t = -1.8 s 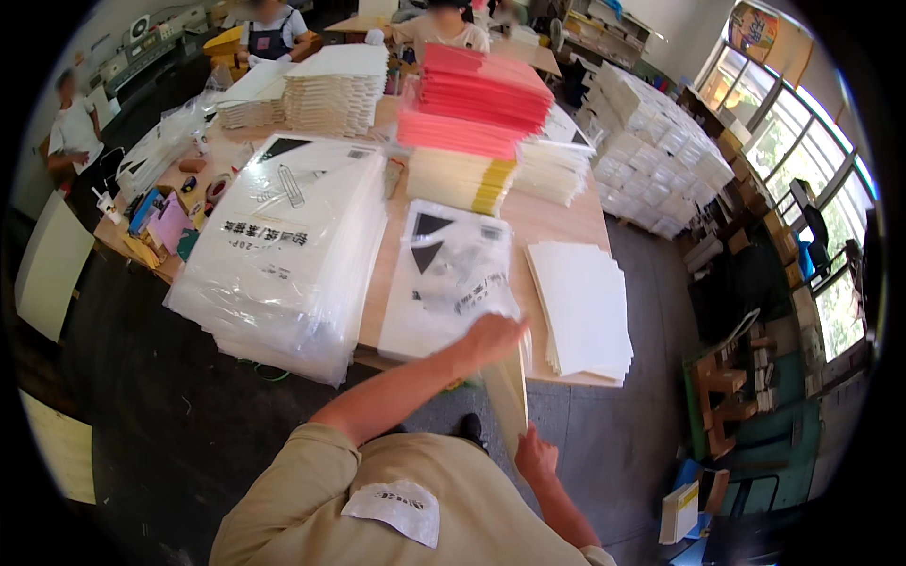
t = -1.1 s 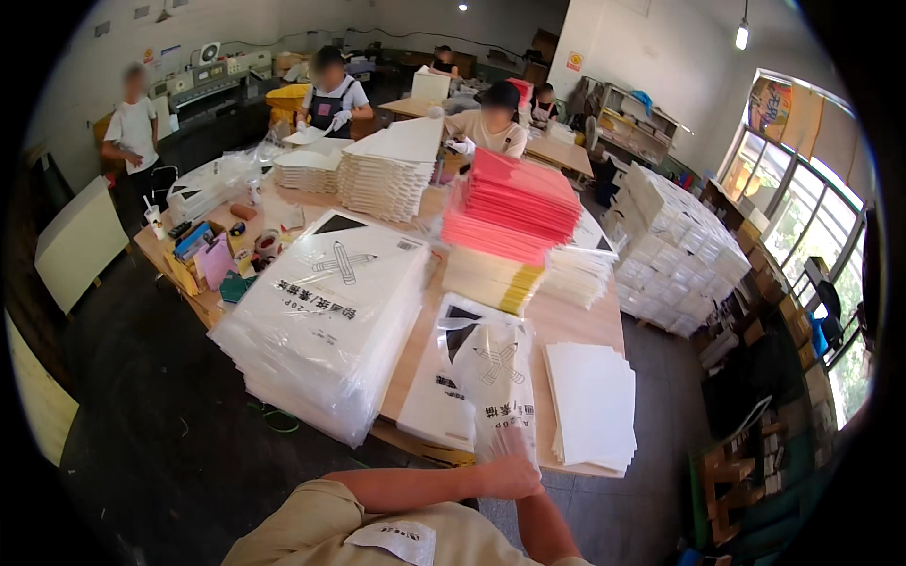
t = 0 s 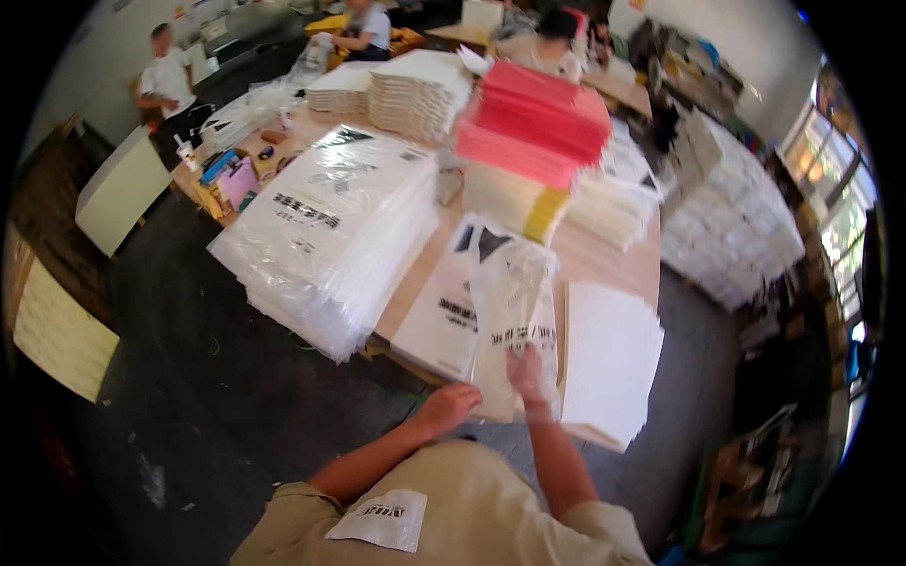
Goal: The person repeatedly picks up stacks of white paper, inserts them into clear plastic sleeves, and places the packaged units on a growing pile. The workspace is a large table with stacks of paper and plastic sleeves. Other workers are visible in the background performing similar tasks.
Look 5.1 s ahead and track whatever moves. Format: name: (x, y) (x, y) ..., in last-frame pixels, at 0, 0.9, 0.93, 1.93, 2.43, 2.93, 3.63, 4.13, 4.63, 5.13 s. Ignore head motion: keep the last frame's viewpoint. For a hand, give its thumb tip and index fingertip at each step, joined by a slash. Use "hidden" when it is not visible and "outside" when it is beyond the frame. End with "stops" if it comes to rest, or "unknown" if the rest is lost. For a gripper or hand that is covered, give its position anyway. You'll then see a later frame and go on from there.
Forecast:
batch of white paper sheets: (515, 333) (477, 335) (478, 333) (492, 344) (489, 340) (421, 182) (295, 189) (301, 202) (329, 192) (322, 192)
clear printed plastic sleeve: (512, 323) (479, 327) (479, 324) (492, 340) (490, 343) (418, 194) (292, 197) (298, 208) (325, 198) (319, 196)
left hand: (474, 404)/(477, 400) (438, 395)/(440, 382) (438, 396)/(439, 382) (437, 391)/(439, 381) (445, 369)/(447, 347) (334, 234)/(335, 201) (253, 199)/(255, 190) (239, 238)/(241, 226) (284, 224)/(269, 200) (263, 228)/(261, 208)
right hand: (508, 359)/(513, 353) (503, 362)/(533, 344) (504, 363)/(534, 344) (503, 438)/(500, 434) (555, 391)/(546, 391) (510, 308)/(513, 282) (351, 253)/(352, 253) (321, 313)/(323, 317) (308, 285)/(329, 244) (305, 295)/(348, 246)

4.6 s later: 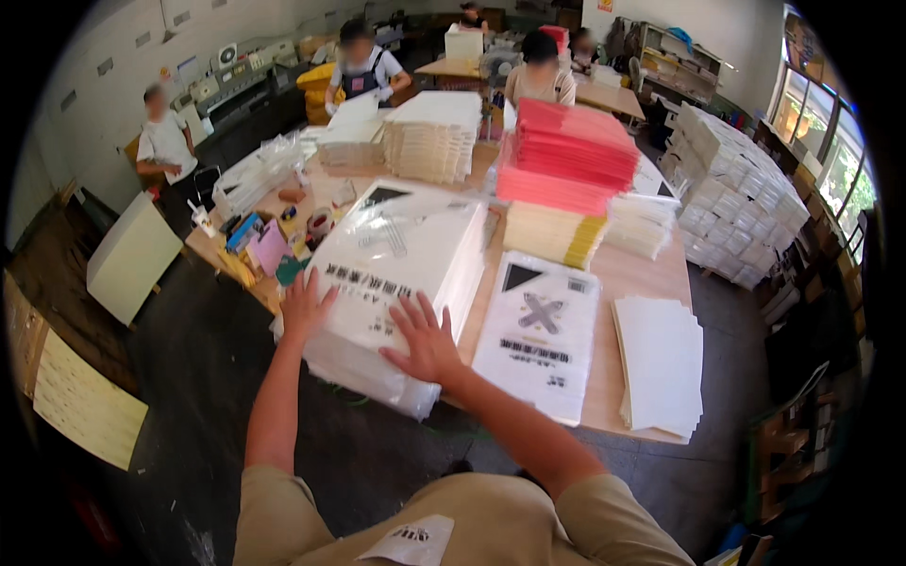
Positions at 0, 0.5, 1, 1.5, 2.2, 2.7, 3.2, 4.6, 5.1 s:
clear printed plastic sleeve: (537, 334) (537, 334) (537, 334) (538, 333) (539, 329) (543, 324) (546, 326) (553, 359) (563, 350)
left hand: (334, 295)/(313, 272) (313, 303)/(306, 281) (354, 348)/(341, 321) (544, 420)/(543, 403) (542, 367)/(543, 353) (566, 373)/(565, 346) (550, 376)/(543, 374) (548, 372)/(548, 358) (534, 353)/(536, 349)
right hand: (383, 356)/(396, 312) (382, 366)/(417, 311) (542, 405)/(545, 384) (562, 393)/(564, 388) (580, 364)/(575, 353) (577, 357)/(575, 358) (587, 352)/(588, 350) (618, 357)/(623, 362) (631, 351)/(633, 350)

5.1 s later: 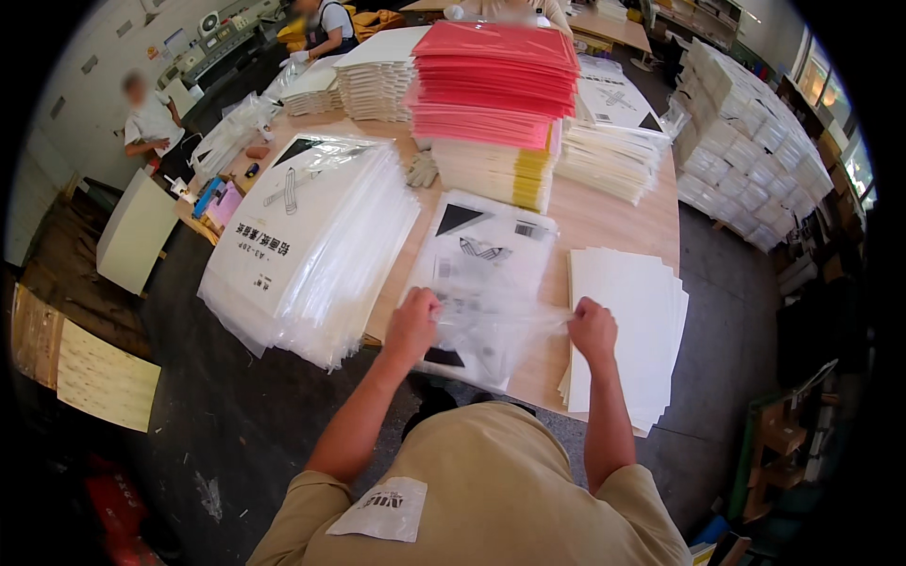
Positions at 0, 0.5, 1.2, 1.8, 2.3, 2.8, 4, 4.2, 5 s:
clear printed plastic sleeve: (491, 304) (494, 284) (471, 241) (481, 281) stops
batch of white paper sheets: (624, 333) (624, 333) (624, 333) (624, 333) (624, 333) (624, 333) (643, 334) (637, 338) (627, 339)
left hand: (435, 309)/(435, 305) (427, 265)/(428, 262) (347, 267)/(343, 273) (417, 313)/(423, 308) (417, 320)/(426, 309) (476, 408)/(484, 387) (579, 366)/(582, 362) (570, 377)/(569, 363) (573, 375)/(567, 351)
right hand: (573, 317)/(576, 316) (571, 279)/(576, 272) (586, 244)/(584, 211) (521, 357)/(519, 338) (509, 402)/(528, 380) (621, 424)/(629, 416) (601, 408)/(598, 395) (600, 412)/(600, 399) (648, 375)/(643, 368)

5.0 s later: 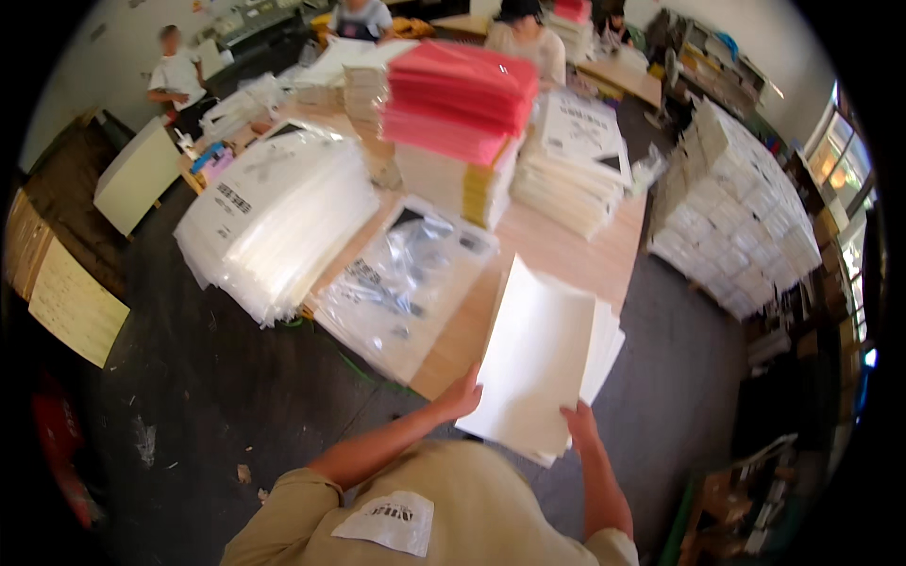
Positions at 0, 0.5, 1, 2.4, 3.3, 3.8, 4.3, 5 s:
clear printed plastic sleeve: (402, 283) (402, 283) (402, 283) (404, 287) (419, 288) (414, 269) (415, 257) (422, 272)
batch of white paper sheets: (535, 359) (591, 315) (600, 321) (434, 405) (391, 403) (419, 398) (423, 388) (401, 400)
left hand: (479, 386)/(478, 362) (505, 411)/(501, 362) (504, 438)/(494, 368) (358, 299)/(352, 290) (388, 311)/(398, 310) (387, 306)/(390, 295) (393, 286)/(389, 280) (392, 336)/(394, 333)
right hand: (563, 406)/(560, 399) (553, 401)/(572, 376) (524, 416)/(558, 377) (443, 478)/(452, 471) (426, 465)/(442, 448) (439, 449)/(448, 440) (435, 444)/(452, 433) (425, 448)/(441, 431)

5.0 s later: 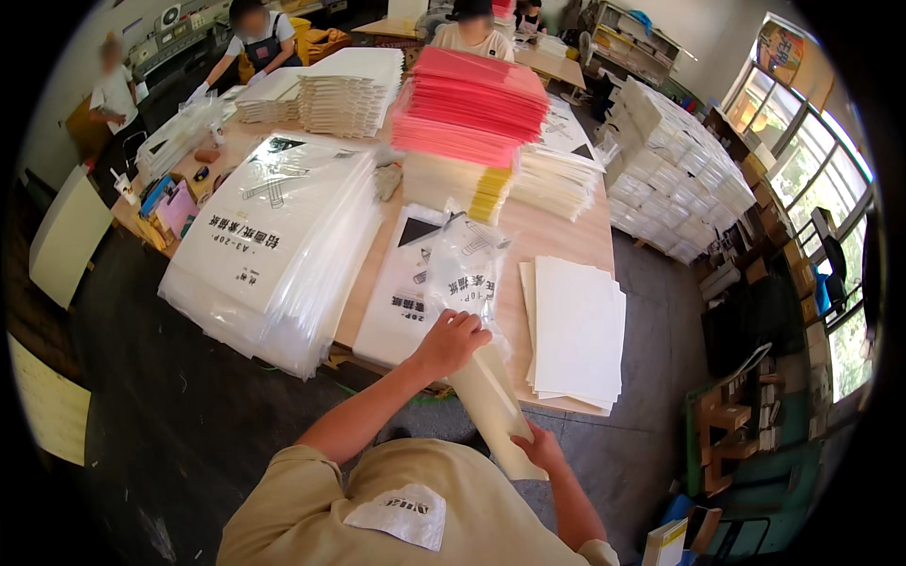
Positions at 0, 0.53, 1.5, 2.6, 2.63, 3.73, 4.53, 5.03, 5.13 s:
clear printed plastic sleeve: (469, 276) (455, 277) (432, 270) (459, 287) (465, 301) (494, 309) (463, 323) (467, 334) (466, 335)
batch of white paper sheets: (494, 400) (508, 395) (508, 369) (495, 391) (497, 398) (504, 331) (473, 349) (478, 360) (480, 365)
left hand: (477, 342)/(480, 339) (445, 329)/(454, 327) (450, 326)/(454, 308) (477, 357)/(485, 346) (479, 364)/(488, 354) (483, 396)/(493, 391) (438, 397)/(437, 371) (424, 374)/(430, 367) (425, 353)/(429, 349)
right hand: (513, 438)/(519, 418) (525, 437)/(525, 428) (527, 429)/(537, 412) (510, 426)/(517, 411) (510, 428)/(518, 411) (502, 373)/(514, 359) (493, 385)/(520, 361) (515, 406)/(537, 396) (529, 392)/(547, 389)

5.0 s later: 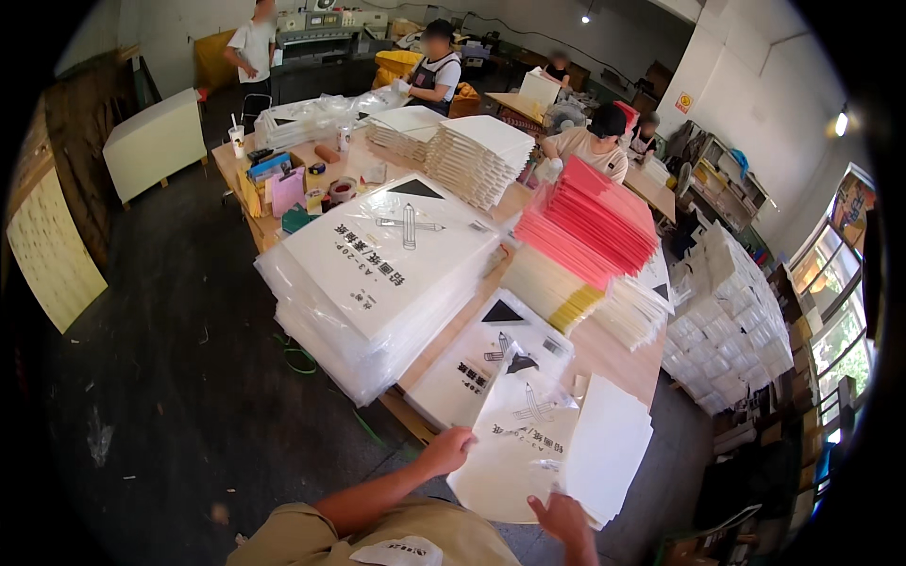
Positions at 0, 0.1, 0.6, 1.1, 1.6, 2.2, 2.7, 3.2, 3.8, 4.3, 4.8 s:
clear printed plastic sleeve: (527, 424) (528, 425) (591, 385) (623, 355) (635, 371) (653, 359) (647, 366) (624, 348) (621, 327) (616, 151) (382, 247)
batch of white paper sheets: (521, 449) (524, 453) (586, 404) (618, 369) (631, 388) (649, 378) (642, 383) (623, 357) (615, 347) (613, 156) (389, 239)
left hand: (469, 444)/(476, 439) (481, 427)/(485, 425) (556, 329)/(542, 331) (567, 316)/(554, 320) (564, 330)/(549, 334) (572, 324)/(556, 327) (574, 306)/(558, 308) (541, 263)/(536, 270) (562, 218)/(555, 217) outside (275, 245)/(277, 246)
right hand: (537, 496)/(556, 494) (556, 488)/(569, 490) (696, 352)/(665, 397) (687, 391)/(697, 357) (703, 388)/(701, 368) (717, 376)/(723, 353) (717, 360)/(721, 351) (704, 355)/(707, 351) (708, 309)/(711, 305) (762, 136)/(754, 130) (382, 356)/(379, 345)

